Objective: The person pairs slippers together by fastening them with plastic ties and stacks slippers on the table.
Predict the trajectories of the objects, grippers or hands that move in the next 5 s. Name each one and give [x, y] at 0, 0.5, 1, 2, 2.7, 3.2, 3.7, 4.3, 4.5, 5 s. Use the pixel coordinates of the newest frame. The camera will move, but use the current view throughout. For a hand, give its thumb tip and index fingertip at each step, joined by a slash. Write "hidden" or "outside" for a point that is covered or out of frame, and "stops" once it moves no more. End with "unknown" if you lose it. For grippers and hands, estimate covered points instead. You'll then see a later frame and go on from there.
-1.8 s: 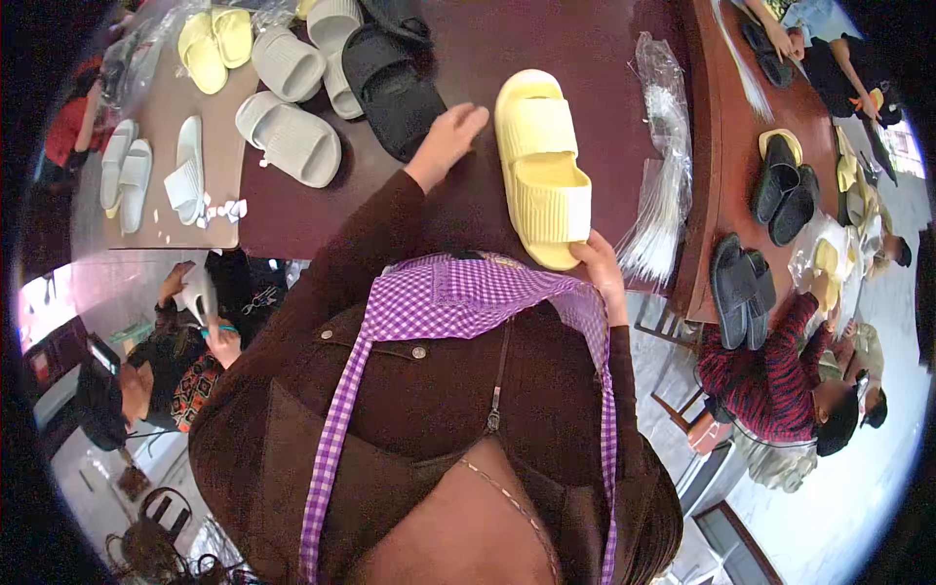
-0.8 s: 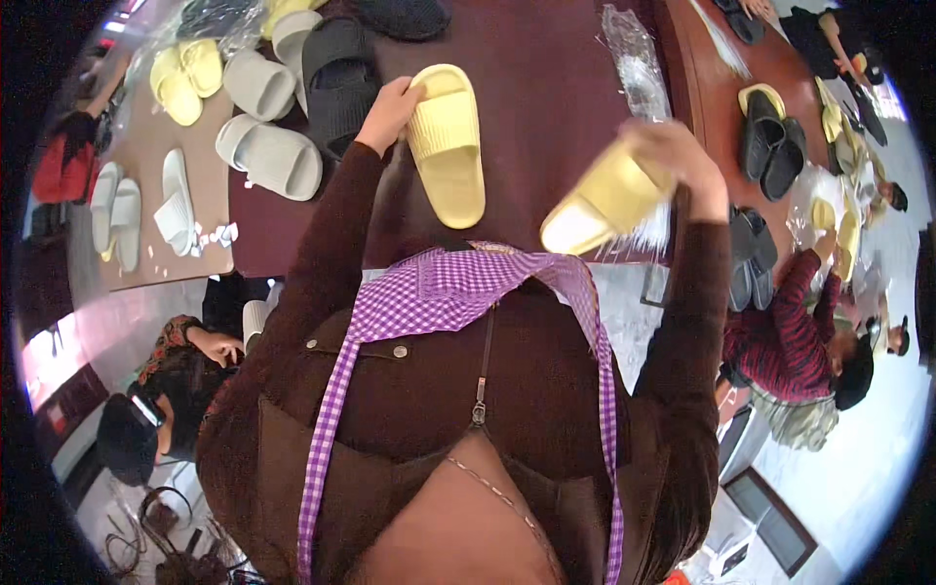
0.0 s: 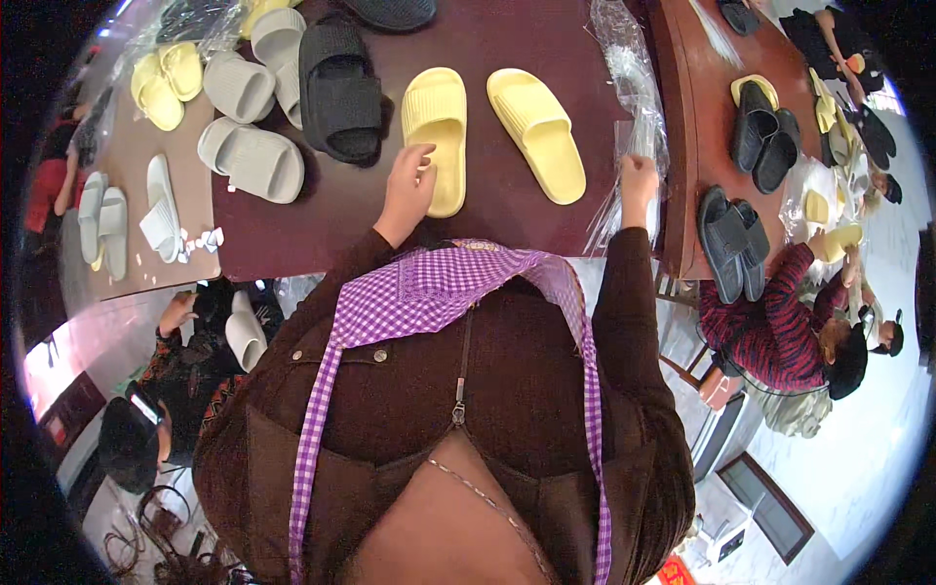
thin clear plastic tie: hidden hidden hidden [638, 183] [655, 241] [547, 188] [508, 220] [510, 237] [516, 231] [533, 170]
left hand: [430, 167]/[432, 148] [433, 178]/[434, 159] [433, 178]/[433, 161] [437, 180]/[439, 165] [515, 180]/[520, 165] [542, 180]/[546, 177] [475, 207]/[482, 214] [490, 225]/[495, 231] [487, 216]/[496, 221] [507, 173]/[517, 174]
right hand: [625, 154]/[631, 158] [620, 145]/[629, 152] [628, 150]/[633, 154] [639, 169]/[639, 175] [672, 228]/[670, 231] [560, 199]/[561, 197] [539, 221]/[538, 212] [548, 241]/[546, 237] [548, 228]/[542, 221] [548, 158]/[544, 151]

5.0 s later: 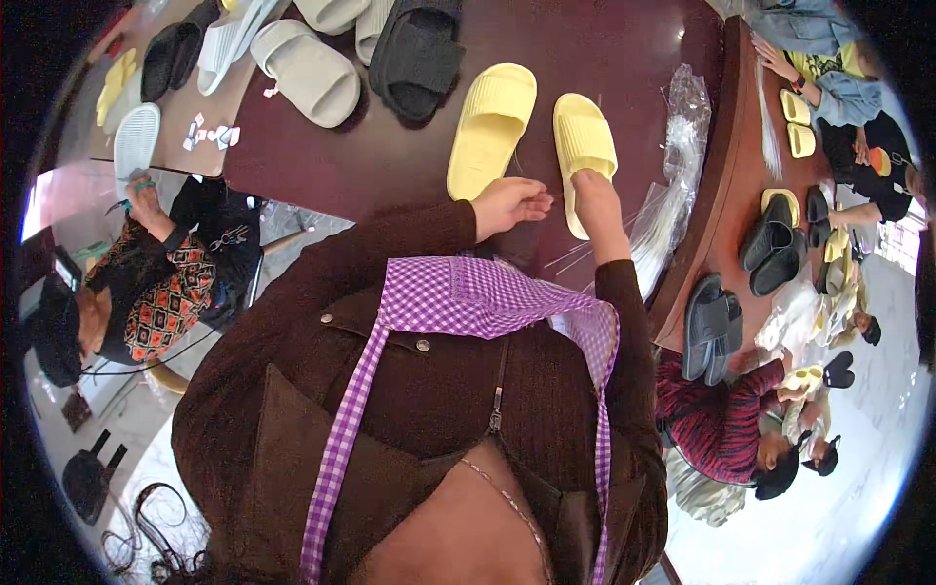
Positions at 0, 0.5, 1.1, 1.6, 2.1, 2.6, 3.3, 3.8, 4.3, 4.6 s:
yellow slipper: [490, 130] [490, 130] [490, 130] [495, 118] [497, 113] [495, 117] [495, 153] [493, 167] [493, 178] [492, 180]
yellow slipper: [584, 151] [584, 151] [584, 151] [584, 151] [584, 151] [584, 151] [544, 181] [542, 196] [540, 206] [540, 207]
thin clear plastic tie: [562, 193] [606, 137] [591, 135] [596, 128] [538, 97] [545, 87] [564, 102] [572, 115] [568, 125] [567, 126]
left hand: [537, 187]/[545, 191] [549, 173]/[555, 177] [510, 186]/[514, 199] [510, 149]/[513, 161] [519, 124]/[517, 138] [519, 127]/[517, 138] [547, 99]/[550, 92] [555, 113]/[562, 119] [559, 114]/[562, 124] [556, 114]/[554, 126]
right hand: [580, 188]/[579, 180] [621, 134]/[624, 131] [585, 130]/[590, 135] [588, 124]/[589, 125] [535, 82]/[533, 76] [546, 87]/[545, 83] [575, 95]/[573, 90] [582, 130]/[581, 118] [577, 139]/[576, 127] [572, 138]/[572, 127]

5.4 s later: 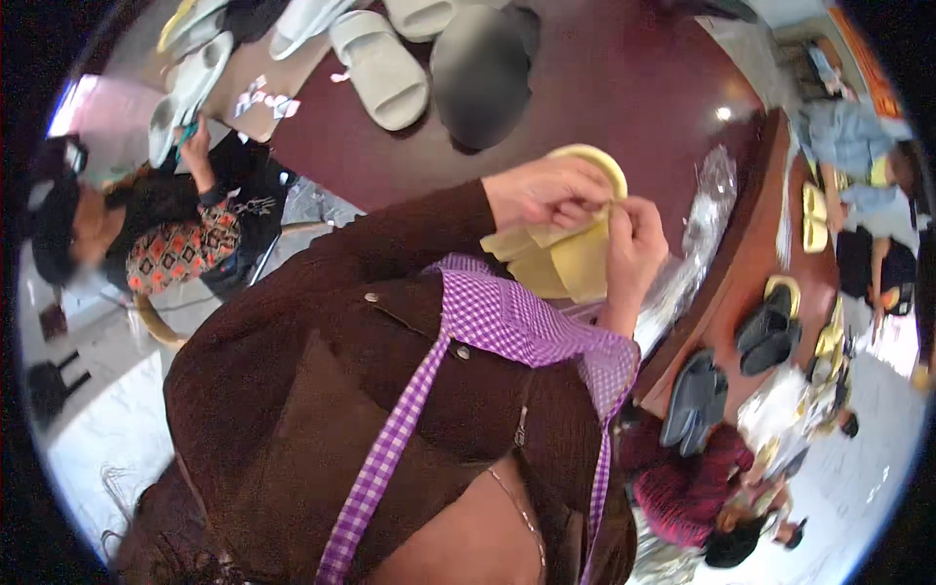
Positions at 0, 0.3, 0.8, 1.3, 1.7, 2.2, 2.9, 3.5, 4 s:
yellow slipper: [538, 230] [553, 222] [547, 196] [674, 262] [767, 321] [772, 325] [772, 325] hidden hidden
yellow slipper: [572, 266] [573, 267] [583, 239] [684, 271] [771, 365] [761, 362] [761, 362] hidden hidden
black slipper: [486, 47] [486, 47] [504, 54] [580, 106] [627, 145] [644, 137] [679, 249] [669, 256] [652, 230]
black slipper: [480, 99] [480, 99] [493, 96] [533, 142] [549, 184] [566, 205] [615, 286] [570, 281] [550, 266]
thin clear plastic tie: [611, 203] [634, 191] [614, 185] hidden hidden hidden hidden hidden hidden
left hand: [605, 197]/[600, 200] [611, 194]/[615, 195] [473, 108]/[446, 78] [495, 157]/[507, 142] [534, 211]/[563, 228] [536, 230]/[572, 233] [595, 290]/[615, 237] [664, 268]/[681, 218] [651, 235]/[662, 185]
right hand: [618, 207]/[616, 205] [636, 204]/[636, 198] [560, 233]/[564, 243] [684, 280]/[689, 283] [761, 303]/[765, 290] [571, 261]/[580, 243] [606, 274]/[596, 256] [584, 281]/[555, 284] [554, 257]/[533, 266]

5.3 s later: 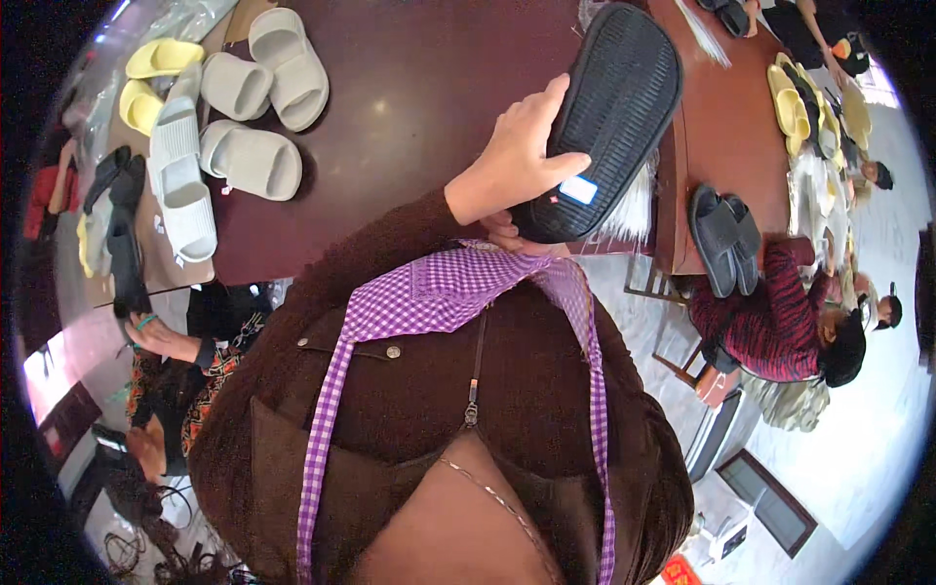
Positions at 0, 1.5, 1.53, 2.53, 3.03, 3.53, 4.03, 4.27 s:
black slipper: [607, 120] [566, 135] [567, 136] [480, 87] [395, 90] [408, 117] [419, 119] [419, 119]
black slipper: hidden hidden hidden [531, 152] [532, 171] [560, 160] [493, 142] [493, 142]
left hand: [583, 166]/[565, 81] [598, 78]/[581, 16] [600, 80]/[582, 16] [444, 60]/[465, 58] [339, 64]/[348, 61] [361, 52]/[370, 49] [389, 130]/[384, 118] [428, 160]/[425, 147]
right hand: [538, 187]/[501, 200] [504, 204]/[489, 211] [505, 204]/[489, 210] [573, 177]/[568, 160] [607, 192]/[605, 176] [632, 86]/[630, 70] [603, 172]/[603, 175] [593, 164]/[599, 167]

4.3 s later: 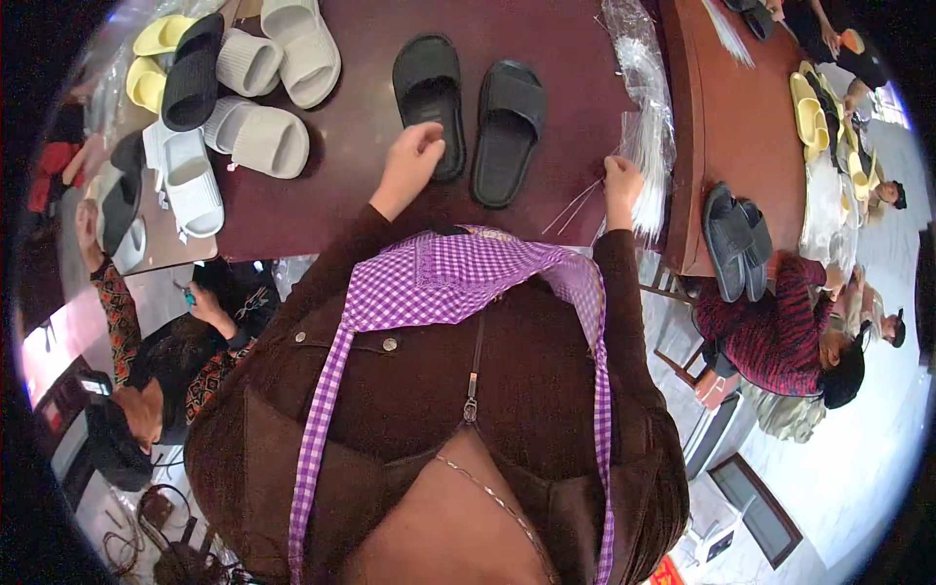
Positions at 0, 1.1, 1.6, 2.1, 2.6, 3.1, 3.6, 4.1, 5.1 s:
thin clear plastic tie: hidden hidden hidden [658, 156] [652, 155] [554, 140] [486, 154] [465, 185] [469, 159]
left hand: [437, 142]/[435, 128] [448, 162]/[449, 149] [455, 162]/[456, 152] [465, 166]/[467, 158] [467, 168]/[469, 160] [514, 154]/[520, 152] [474, 151]/[480, 151] [431, 165]/[441, 168] [451, 149]/[456, 152]
right hand: [608, 156]/[614, 159] [628, 128]/[637, 129] [629, 146]/[630, 147] [663, 139]/[660, 137] [696, 142]/[692, 141] [572, 145]/[569, 144] [499, 156]/[500, 149] [490, 190]/[490, 183] [485, 170]/[484, 169]

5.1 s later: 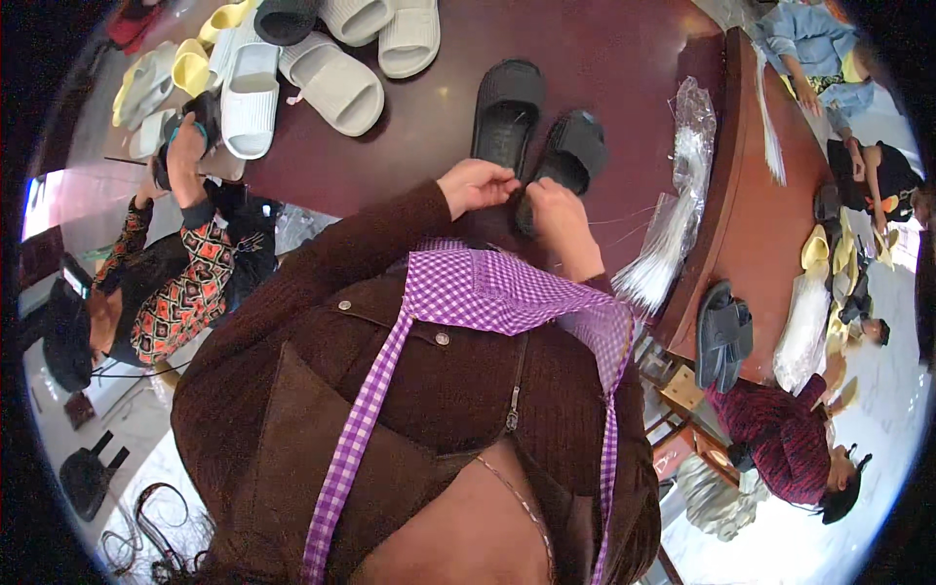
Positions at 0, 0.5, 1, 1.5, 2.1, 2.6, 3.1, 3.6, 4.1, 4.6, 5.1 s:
black slipper: [505, 120] [505, 120] [505, 120] [508, 113] [507, 111] [509, 111] [491, 119] [487, 164] [495, 186] [498, 194] [491, 193]
black slipper: [567, 164] [558, 164] [553, 166] [553, 166] [553, 166] [553, 166] [539, 163] [542, 186] [549, 197] [548, 206] [541, 204]
thin clear plastic tie: [524, 186] [540, 148] [592, 154] [611, 117] [545, 79] [546, 81] [553, 83] [569, 115] [579, 132] [577, 137] [570, 137]
left hand: [509, 171]/[513, 176] [521, 129]/[524, 131] [527, 124]/[528, 128] [528, 123]/[528, 125] [529, 123]/[530, 125] [524, 122]/[525, 124] [545, 85]/[545, 74] [556, 120]/[555, 117] [562, 131]/[559, 136] [567, 130]/[568, 133] [564, 125]/[567, 127]
right hand: [536, 201]/[535, 199] [545, 165]/[543, 159] [596, 164]/[599, 156] [605, 119]/[608, 119] [552, 85]/[552, 80] [553, 84]/[553, 80] [560, 92]/[557, 89] [583, 110]/[579, 106] [597, 131]/[594, 127] [579, 150]/[578, 147] [571, 147]/[570, 144]

